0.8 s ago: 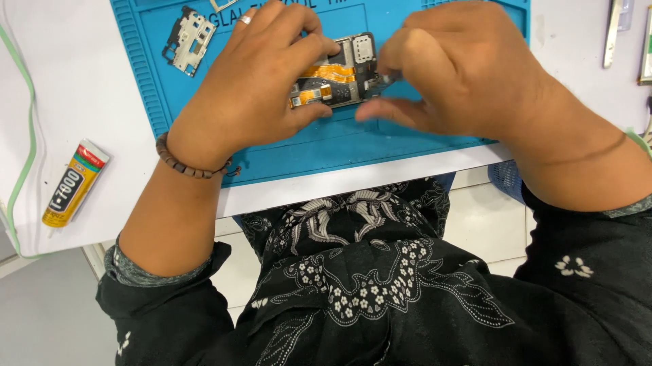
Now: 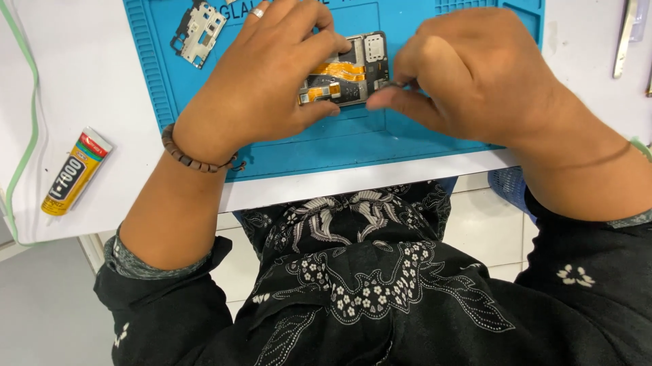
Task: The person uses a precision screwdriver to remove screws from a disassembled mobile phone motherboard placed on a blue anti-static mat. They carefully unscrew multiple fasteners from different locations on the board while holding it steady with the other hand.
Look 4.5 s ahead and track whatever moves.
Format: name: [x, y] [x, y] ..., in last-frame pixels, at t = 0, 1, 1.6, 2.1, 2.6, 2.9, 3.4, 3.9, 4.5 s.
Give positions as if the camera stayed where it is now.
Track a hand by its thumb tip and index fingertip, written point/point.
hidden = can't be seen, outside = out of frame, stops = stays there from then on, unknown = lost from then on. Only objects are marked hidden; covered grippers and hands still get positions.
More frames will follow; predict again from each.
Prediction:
gray precision screwdriver: [399, 83] [397, 82] [410, 76] [399, 84] [397, 84] [407, 73] [399, 84] [409, 77] [413, 83]
left hand: [338, 110]/[340, 48] [333, 110]/[339, 50] [334, 110]/[340, 49] [335, 111]/[339, 50] [333, 112]/[338, 51] [336, 109]/[340, 49] [333, 111]/[337, 48] [282, 37]/[269, 19] [303, 51]/[300, 31]
right hand: [370, 109]/[409, 72] [385, 83]/[407, 69] [375, 90]/[421, 67] [381, 99]/[399, 73] [395, 78]/[403, 69] [376, 110]/[406, 54] [405, 78]/[403, 73] [383, 76]/[411, 64] [377, 98]/[415, 70]

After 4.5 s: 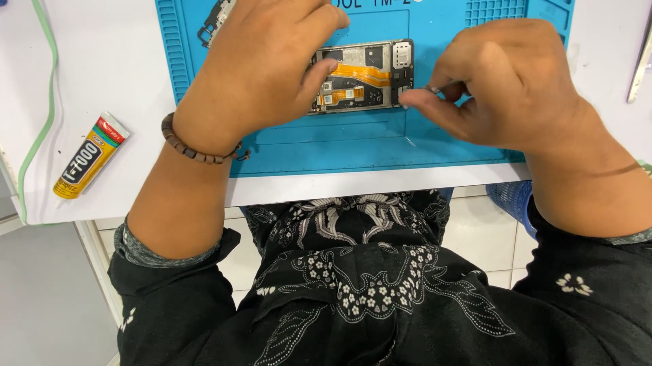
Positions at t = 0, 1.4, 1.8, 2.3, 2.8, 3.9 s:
gray precision screwdriver: [438, 90] [449, 65] [445, 69] [443, 73] [445, 70] [462, 47]
left hand: [332, 51]/[333, 32] [346, 70]/[335, 44] [349, 72]/[338, 44] [351, 76]/[338, 45] [350, 75]/[340, 43] [395, 93]/[379, 95]
right hand: [401, 102]/[441, 78] [401, 90]/[447, 55] [422, 81]/[439, 54] [434, 81]/[440, 62] [426, 73]/[445, 60] [439, 53]/[482, 31]

